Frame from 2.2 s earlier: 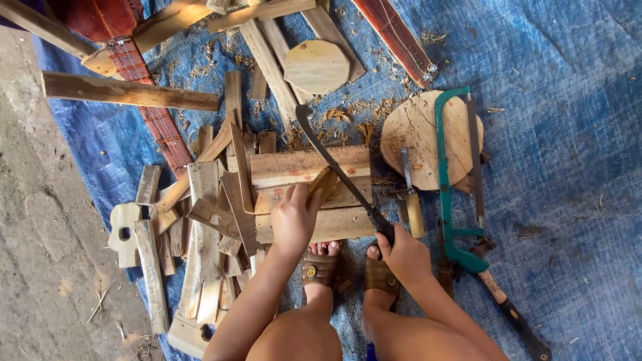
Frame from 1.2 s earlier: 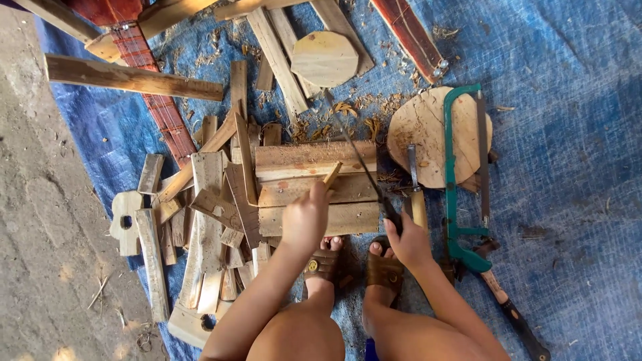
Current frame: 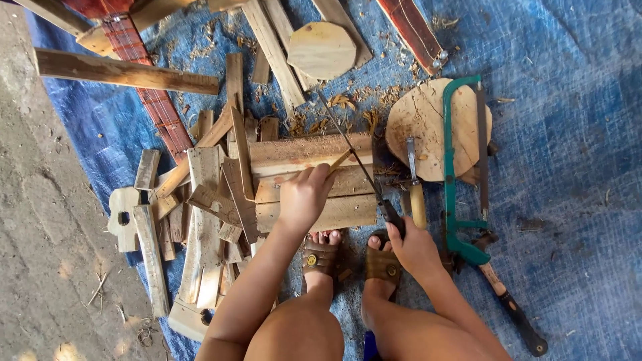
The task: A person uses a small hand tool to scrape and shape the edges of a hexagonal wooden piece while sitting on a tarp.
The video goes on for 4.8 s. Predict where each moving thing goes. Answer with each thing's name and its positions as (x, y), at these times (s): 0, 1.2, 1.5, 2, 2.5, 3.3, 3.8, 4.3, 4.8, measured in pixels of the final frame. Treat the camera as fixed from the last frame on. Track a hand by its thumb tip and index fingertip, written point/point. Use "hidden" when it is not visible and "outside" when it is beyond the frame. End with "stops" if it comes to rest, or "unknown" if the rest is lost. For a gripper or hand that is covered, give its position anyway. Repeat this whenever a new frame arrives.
long curved machete: (373, 187) (376, 186) (401, 175) (388, 177) (378, 188) (385, 186) (377, 184) (375, 186) (397, 181)
left hand: (333, 174)/(327, 172) (326, 166)/(317, 167) (324, 164)/(313, 165) (323, 171)/(315, 170) (328, 172)/(319, 173) (325, 172)/(317, 171) (328, 168)/(319, 170) (323, 163)/(312, 166) (326, 167)/(316, 171)
right hand: (392, 226)/(399, 224) (392, 218)/(397, 227) (413, 211)/(409, 228) (408, 214)/(402, 224) (399, 228)/(399, 231) (405, 224)/(410, 232) (404, 225)/(411, 223) (387, 218)/(406, 219) (412, 220)/(408, 238)

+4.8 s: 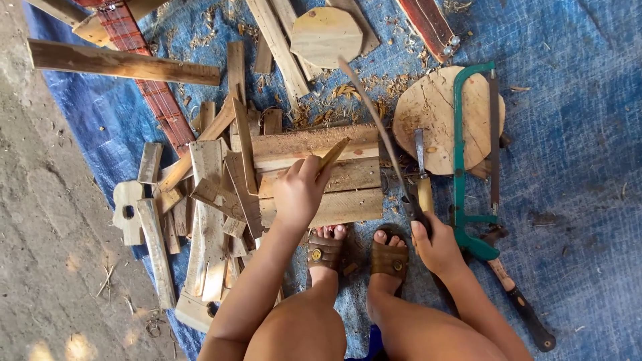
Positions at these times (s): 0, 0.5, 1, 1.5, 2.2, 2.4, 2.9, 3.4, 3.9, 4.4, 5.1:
yellow-brown polygonal wooden piece: (328, 159) (326, 163) (327, 164) (318, 162) (309, 170) (318, 169) (323, 168) (324, 169) (323, 171) (339, 193) (329, 190)
long curved machete: (400, 178) (373, 188) (403, 182) (396, 186) (400, 191) (396, 193) (408, 189) (384, 206) (394, 201) (408, 201) (390, 196)
left hand: (329, 164)/(319, 169) (328, 167)/(319, 172) (327, 172)/(316, 173) (319, 169)/(309, 166) (294, 167)/(285, 169) (281, 160)/(280, 169) (293, 182)/(294, 180) (275, 170)/(291, 184) (298, 188)/(291, 193) (315, 211)/(316, 220) (315, 208)/(309, 216)
right hand: (416, 218)/(412, 236) (395, 224)/(404, 225) (415, 214)/(412, 233) (416, 228)/(415, 240) (415, 235)/(404, 238) (414, 237)/(403, 243) (421, 238)/(412, 242) (408, 253)/(406, 250) (412, 251)/(415, 248) (407, 226)/(425, 226) (425, 207)/(432, 204)

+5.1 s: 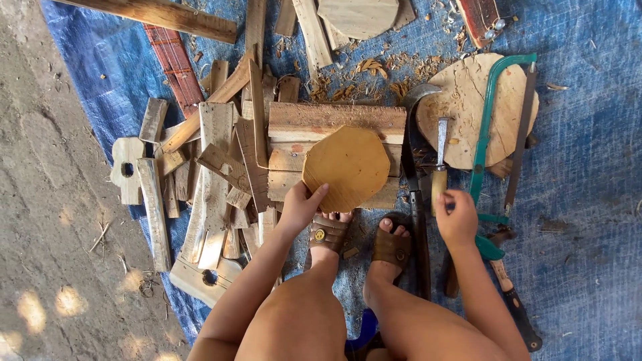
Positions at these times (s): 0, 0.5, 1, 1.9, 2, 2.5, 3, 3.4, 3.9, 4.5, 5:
yellow-brown polygonal wooden piece: (345, 168) (334, 157) (356, 163) (352, 154) (353, 155) (353, 159) (345, 173) (349, 167) (346, 167) (345, 163) (347, 160)
chisel with wooden handle: (440, 168) (439, 168) (451, 184) (392, 143) (387, 137) (374, 126) (386, 162) (399, 175) (395, 166) (401, 164) (403, 169)
left hand: (328, 186)/(320, 193) (302, 179)/(292, 171) (325, 189)/(319, 188) (336, 185)/(320, 146) (334, 184)/(321, 146) (324, 179)/(323, 140) (313, 167)/(341, 143) (338, 179)/(319, 140) (328, 186)/(348, 128) (338, 196)/(345, 127) (341, 193)/(345, 125)
right hand: (440, 197)/(447, 195) (428, 189)/(446, 182) (445, 201)/(466, 178) (406, 143)/(399, 134) (400, 135)/(393, 127) (398, 117)/(382, 112) (396, 169)/(396, 156) (403, 181)/(405, 173) (389, 164)/(398, 170) (386, 162)/(398, 162) (390, 166)/(405, 169)

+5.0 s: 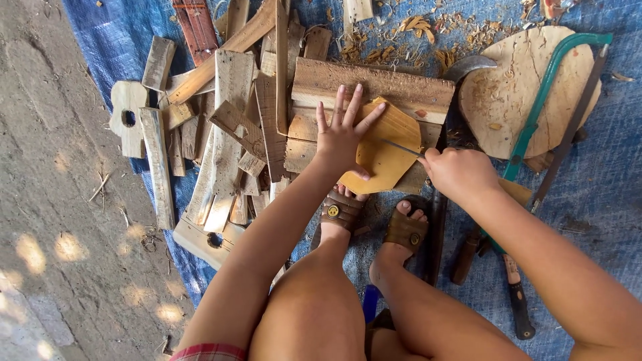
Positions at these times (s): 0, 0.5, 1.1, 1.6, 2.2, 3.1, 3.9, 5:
chisel with wooden handle: (441, 164) (433, 172) (429, 177) (427, 183) (425, 182) (426, 182) (427, 184) (432, 174)
left hand: (365, 180)/(382, 104) (366, 178)/(379, 102) (374, 180)/(369, 102) (377, 180)/(364, 102) (385, 182)/(355, 109) (385, 182)/(357, 110) (367, 191)/(380, 124) (387, 192)/(377, 122)
right hand: (426, 158)/(442, 163) (424, 172)/(437, 175) (421, 176)/(436, 184) (418, 182)/(431, 193) (418, 182)/(432, 187) (418, 181)/(432, 190) (421, 179)/(433, 197) (424, 172)/(440, 186)

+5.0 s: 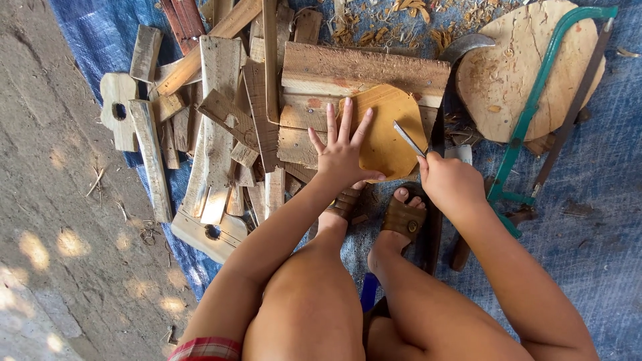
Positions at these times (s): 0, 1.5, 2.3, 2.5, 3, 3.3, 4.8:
left hand: (384, 181)/(371, 110) (391, 176)/(360, 114) (372, 177)/(357, 101) (375, 177)/(354, 103) (381, 178)/(346, 111) (385, 178)/(346, 116) (373, 172)/(347, 94)
right hand: (421, 161)/(438, 174) (423, 162)/(438, 172) (424, 167)/(439, 177) (423, 167)/(438, 178) (417, 171)/(432, 179) (420, 173)/(432, 181) (421, 148)/(438, 161)

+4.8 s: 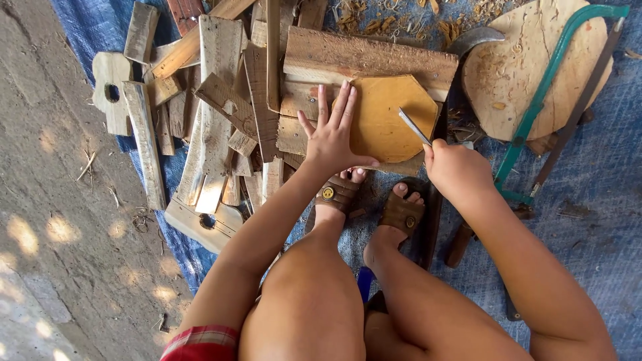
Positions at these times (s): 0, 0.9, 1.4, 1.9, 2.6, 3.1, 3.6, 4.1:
left hand: (378, 169)/(355, 88) (389, 165)/(347, 103) (369, 169)/(362, 92) (376, 169)/(358, 95) (390, 168)/(354, 106) (357, 163)/(381, 87) (367, 162)/(374, 87) (376, 165)/(370, 89)

